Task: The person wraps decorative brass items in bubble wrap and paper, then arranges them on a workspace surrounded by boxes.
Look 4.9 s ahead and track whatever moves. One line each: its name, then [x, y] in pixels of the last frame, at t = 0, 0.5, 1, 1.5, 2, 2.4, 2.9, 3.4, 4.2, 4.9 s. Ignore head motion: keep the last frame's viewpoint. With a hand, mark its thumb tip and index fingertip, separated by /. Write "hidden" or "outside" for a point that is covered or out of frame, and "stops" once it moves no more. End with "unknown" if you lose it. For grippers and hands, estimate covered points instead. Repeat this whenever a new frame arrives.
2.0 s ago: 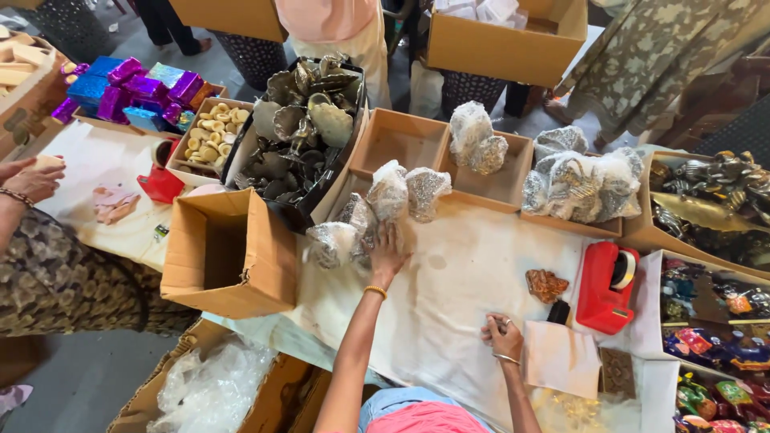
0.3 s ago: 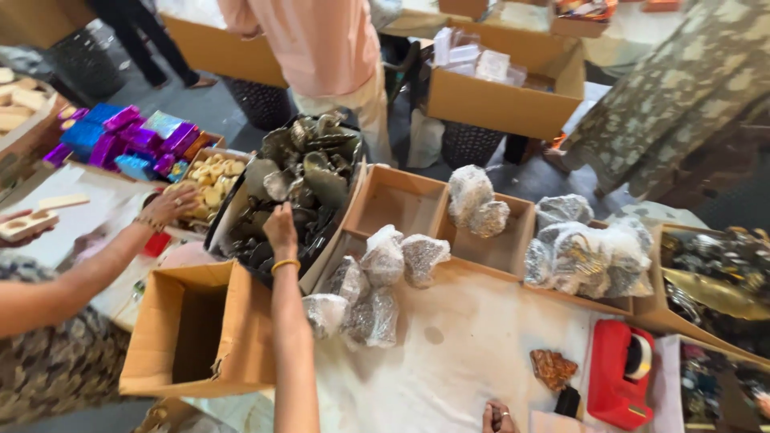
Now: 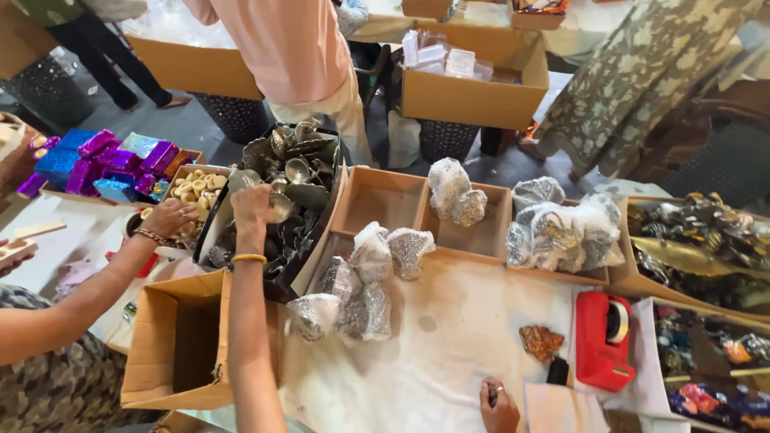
brass peacock-shaped oil lamp: [267, 198] [455, 312] [474, 343] [469, 347] stops
small black brush: [557, 372] [557, 372] [557, 372] [557, 372] [557, 372] [541, 372] [532, 384] [484, 368] [480, 349] [492, 345]
pale pink folded paper: [563, 410] [563, 410] [563, 410] [566, 418] [606, 418] [608, 426] stops
left hand: [269, 195]/[268, 193] [437, 304]/[444, 292] [457, 360]/[456, 356] [463, 377]/[437, 338] [471, 397]/[472, 370] [469, 395]/[469, 370] [484, 382]/[448, 345] [472, 384]/[449, 348] [472, 389]/[451, 355] [472, 390]/[451, 356]
right hand: [484, 382]/[487, 379] [487, 394]/[489, 393] [489, 390]/[488, 388] [516, 405]/[525, 387] outside/[633, 427] [536, 382]/[553, 369] [520, 390]/[542, 393] [483, 377]/[496, 364] [475, 359]/[490, 339] [488, 361]/[500, 337]

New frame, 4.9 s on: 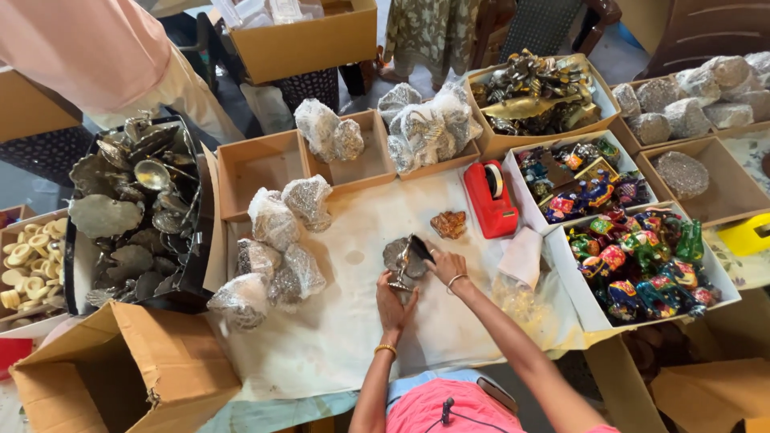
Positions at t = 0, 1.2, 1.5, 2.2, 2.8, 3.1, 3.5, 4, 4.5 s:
small black brush: [421, 249] [412, 246] [417, 270] [418, 276] [420, 274] [414, 261] [413, 267] [415, 281] [424, 263]
right hand: [424, 263]/[424, 239] [415, 260]/[421, 245] [419, 282]/[421, 266] [423, 289]/[426, 263] [424, 288]/[428, 262] [416, 278]/[424, 252] [415, 284]/[424, 256] [421, 297]/[429, 288] [438, 259]/[426, 246]

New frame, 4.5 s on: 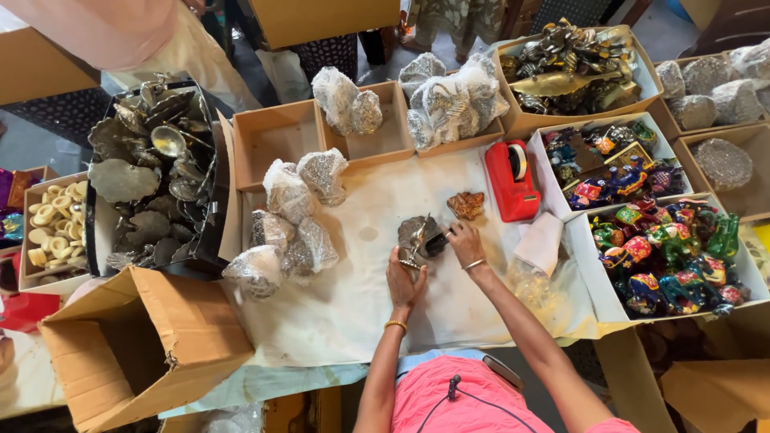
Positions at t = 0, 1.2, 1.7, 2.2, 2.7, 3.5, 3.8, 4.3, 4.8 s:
right hand: [452, 238]/[440, 225] [455, 242]/[438, 229] [445, 246]/[434, 236] [455, 239]/[440, 229] [449, 239]/[439, 226] [442, 250]/[424, 240] [445, 247]/[432, 232] [442, 255]/[424, 244] [448, 251]/[432, 245]

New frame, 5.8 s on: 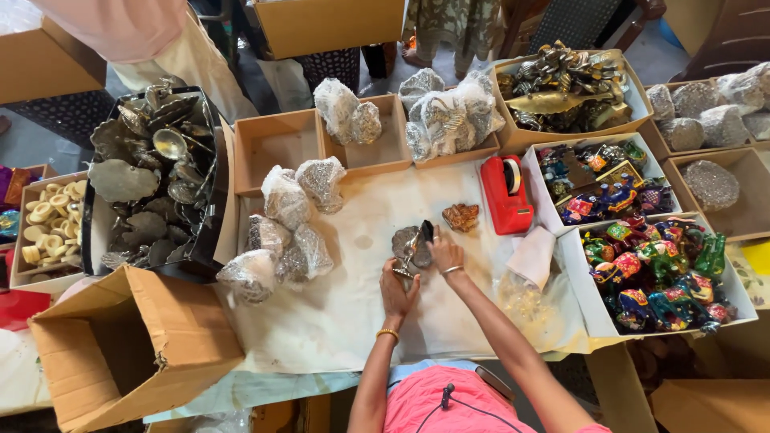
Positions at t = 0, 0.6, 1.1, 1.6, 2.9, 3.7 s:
small black brush: [427, 233] [425, 232] [420, 239] [429, 249] [434, 241] [427, 261]
right hand: [426, 246]/[436, 224] [424, 249]/[431, 222] [423, 254]/[428, 232] [432, 265]/[436, 236] [434, 259]/[444, 232] [432, 278]/[436, 248]

